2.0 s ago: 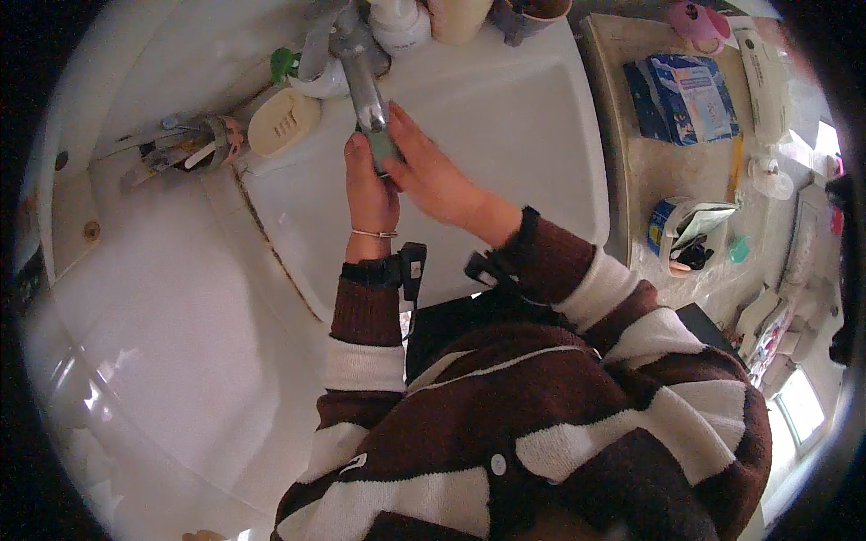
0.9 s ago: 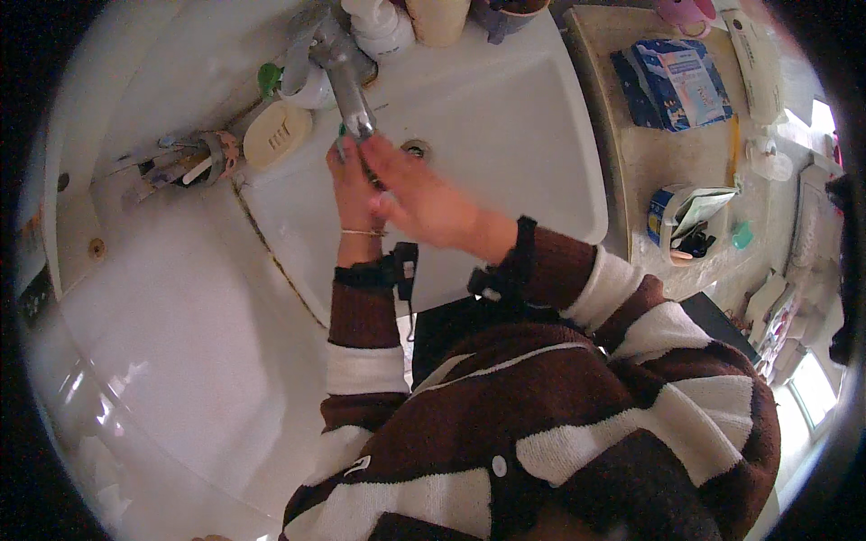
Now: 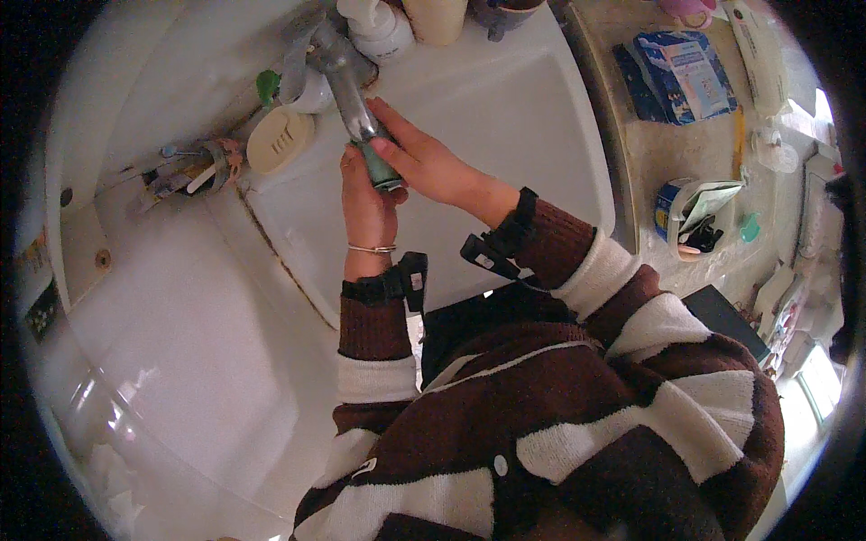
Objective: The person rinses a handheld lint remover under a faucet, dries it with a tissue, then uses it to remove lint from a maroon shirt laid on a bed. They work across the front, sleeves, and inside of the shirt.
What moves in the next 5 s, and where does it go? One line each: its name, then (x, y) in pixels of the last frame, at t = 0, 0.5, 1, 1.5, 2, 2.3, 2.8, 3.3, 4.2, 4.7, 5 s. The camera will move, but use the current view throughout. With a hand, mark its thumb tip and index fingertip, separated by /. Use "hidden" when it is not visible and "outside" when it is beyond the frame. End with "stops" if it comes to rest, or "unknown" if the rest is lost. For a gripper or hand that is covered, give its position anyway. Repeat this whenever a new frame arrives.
left hand: (344, 151)/(370, 141) (358, 153)/(387, 145) (359, 150)/(369, 144) (359, 145)/(371, 147) (354, 147)/(371, 148) (370, 149)/(375, 149) (376, 150)/(378, 153) (335, 156)/(366, 143) (354, 159)/(385, 157) (361, 154)/(391, 153) (344, 152)/(366, 148)
right hand: (379, 152)/(380, 105) (382, 137)/(380, 123) (407, 183)/(409, 170) (408, 176)/(412, 172) (434, 161)/(433, 152) (413, 178)/(405, 169) (410, 178)/(403, 176) (430, 145)/(434, 138) (378, 201)/(380, 127) (384, 140)/(382, 122) (380, 210)/(373, 157)

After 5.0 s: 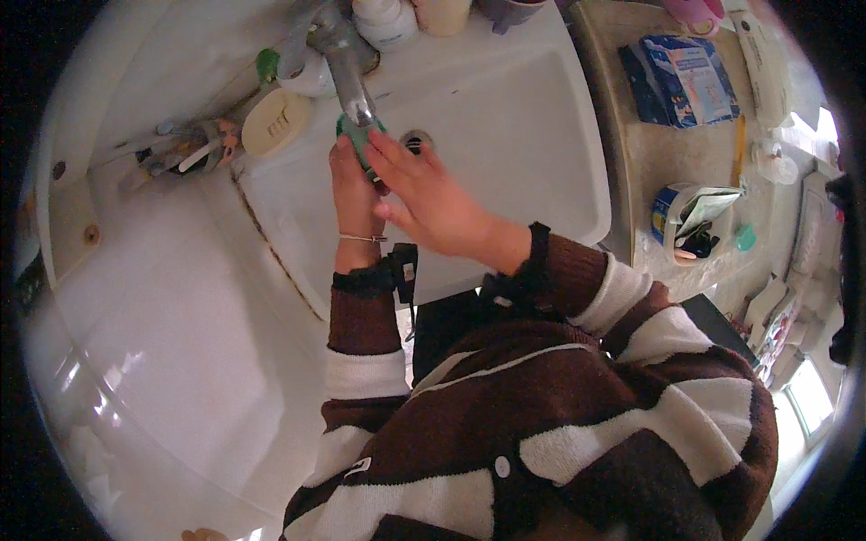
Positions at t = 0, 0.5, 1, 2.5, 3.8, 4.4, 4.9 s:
green lint remover body: (360, 146) (360, 145) (368, 141) (363, 149) (380, 139) (380, 141) (388, 143)
left hand: (340, 138)/(363, 137) (354, 137)/(351, 131) (377, 148)/(360, 135) (330, 147)/(368, 145) (345, 140)/(377, 144) (347, 135)/(373, 132) (355, 136)/(376, 130)
right hand: (373, 198)/(369, 144) (365, 204)/(368, 140) (358, 198)/(366, 132) (384, 140)/(387, 92) (366, 156)/(373, 101) (369, 138)/(374, 111) (370, 127)/(377, 107)

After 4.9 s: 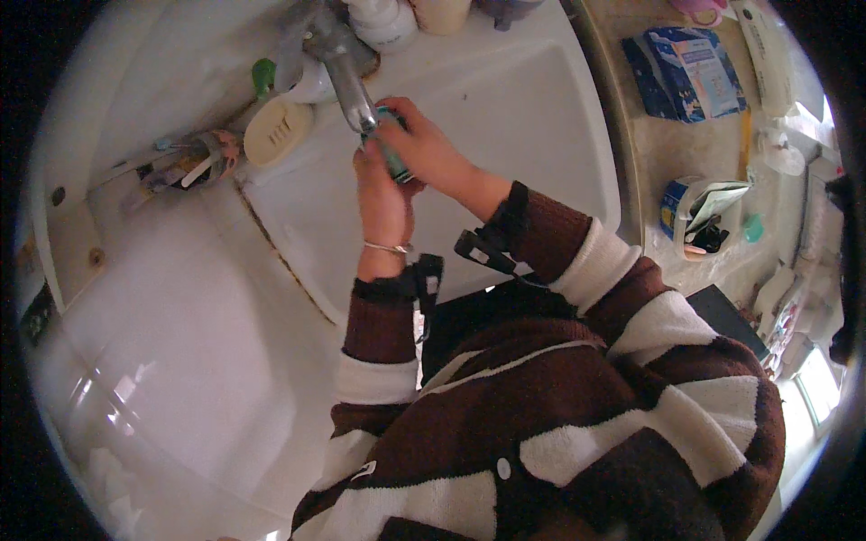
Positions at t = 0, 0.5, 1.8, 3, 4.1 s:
green lint remover body: (392, 146) (391, 146) (379, 153) (383, 155) (374, 144)
left hand: (358, 140)/(380, 132) (374, 135)/(382, 132) (352, 145)/(375, 137) (353, 146)/(378, 133) (345, 150)/(361, 134)
right hand: (374, 131)/(379, 109) (378, 130)/(386, 106) (380, 135)/(383, 104) (380, 201)/(371, 130) (408, 173)/(410, 113)

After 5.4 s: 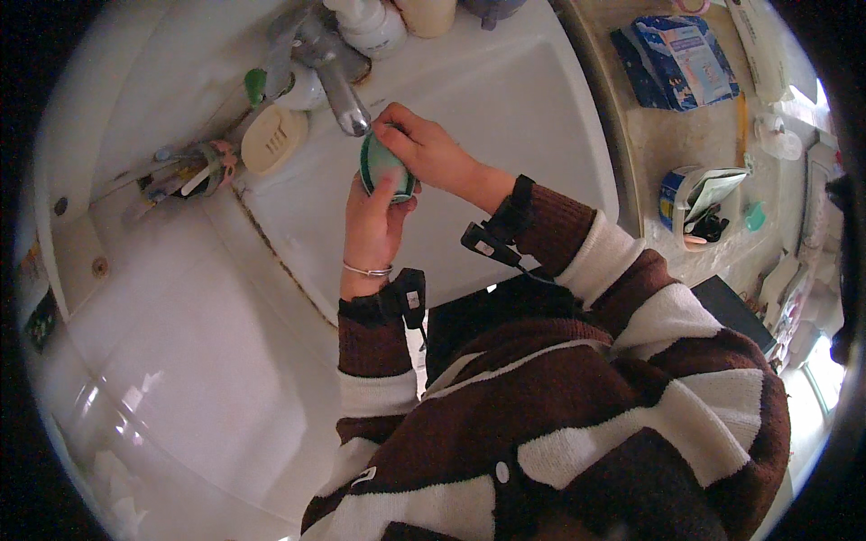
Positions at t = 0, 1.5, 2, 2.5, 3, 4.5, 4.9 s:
green lint remover body: (386, 164) (340, 256) (384, 237) (381, 242) (382, 226) (367, 196) (351, 194)
left hand: (390, 166)/(394, 158) (375, 269)/(326, 200) (420, 267)/(363, 193) (407, 272)/(369, 196) (413, 253)/(379, 199) (387, 216)/(358, 169) (370, 198)/(337, 162)
right hand: (377, 131)/(379, 130) (391, 284)/(377, 214) (387, 284)/(398, 196) (394, 251)/(393, 207) (381, 251)/(400, 195) (526, 212)/(517, 161) (596, 247)/(580, 198)

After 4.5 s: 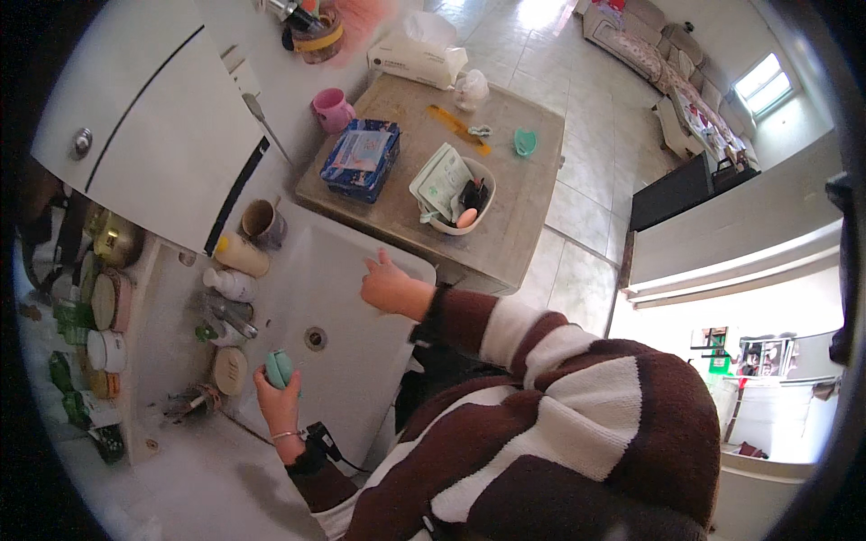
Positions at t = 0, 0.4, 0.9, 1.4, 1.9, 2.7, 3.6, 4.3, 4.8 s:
green lint remover body: (277, 369) (277, 379) (298, 360) (298, 354) (290, 373) (272, 432) (260, 441) outside outside
translucent green lint remover cover: (525, 142) (525, 142) (522, 142) (513, 143) (450, 204) (515, 187) (510, 200) hidden hidden
left hand: (289, 371)/(268, 360) (281, 371)/(263, 368) (300, 353)/(271, 355) (308, 347)/(275, 351) (310, 406)/(273, 372) (270, 447)/(260, 410) (254, 456)/(252, 428) (350, 540)/(325, 538) outside/(300, 535)
right hand: (354, 318)/(335, 299) (372, 293)/(352, 283) (517, 142)/(516, 127) (511, 153)/(512, 126) (449, 230)/(407, 211) (509, 189)/(513, 166) (505, 184)/(502, 159) unknown

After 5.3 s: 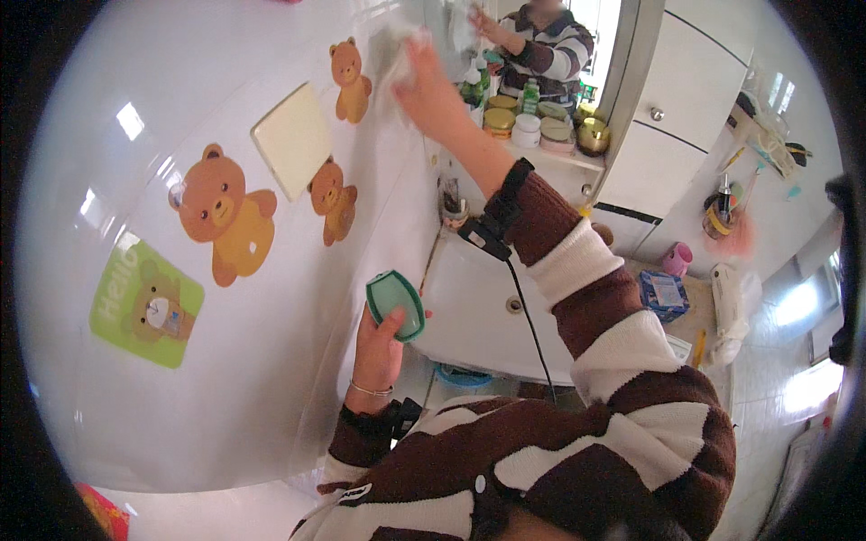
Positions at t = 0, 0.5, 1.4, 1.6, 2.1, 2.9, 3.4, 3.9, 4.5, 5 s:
green lint remover body: (395, 304) (414, 299) (468, 281) (428, 290) (386, 339) (397, 301) (596, 366) (743, 456) (788, 462) (818, 414)
translucent green lint remover cover: hidden (668, 413) (668, 413) (668, 413) (668, 413) (668, 413) (649, 419) outside hidden hidden
white tissue: (403, 65) (440, 293) (481, 282) (487, 243) (399, 42) (403, 102) (403, 102) hidden hidden hidden
left hand: (399, 308)/(398, 283) (384, 301)/(420, 269) (445, 288)/(474, 260) (411, 301)/(444, 257) (396, 349)/(379, 311) (400, 297)/(405, 281) (604, 369)/(598, 347) (746, 456)/(742, 453) (793, 456)/(788, 462) unknown
right hand: (406, 76)/(409, 43) (468, 297)/(455, 251) (485, 304)/(484, 284) (523, 237)/(526, 220) (380, 62)/(382, 50) (604, 353)/(608, 336) (638, 436)/(649, 424) outside unknown

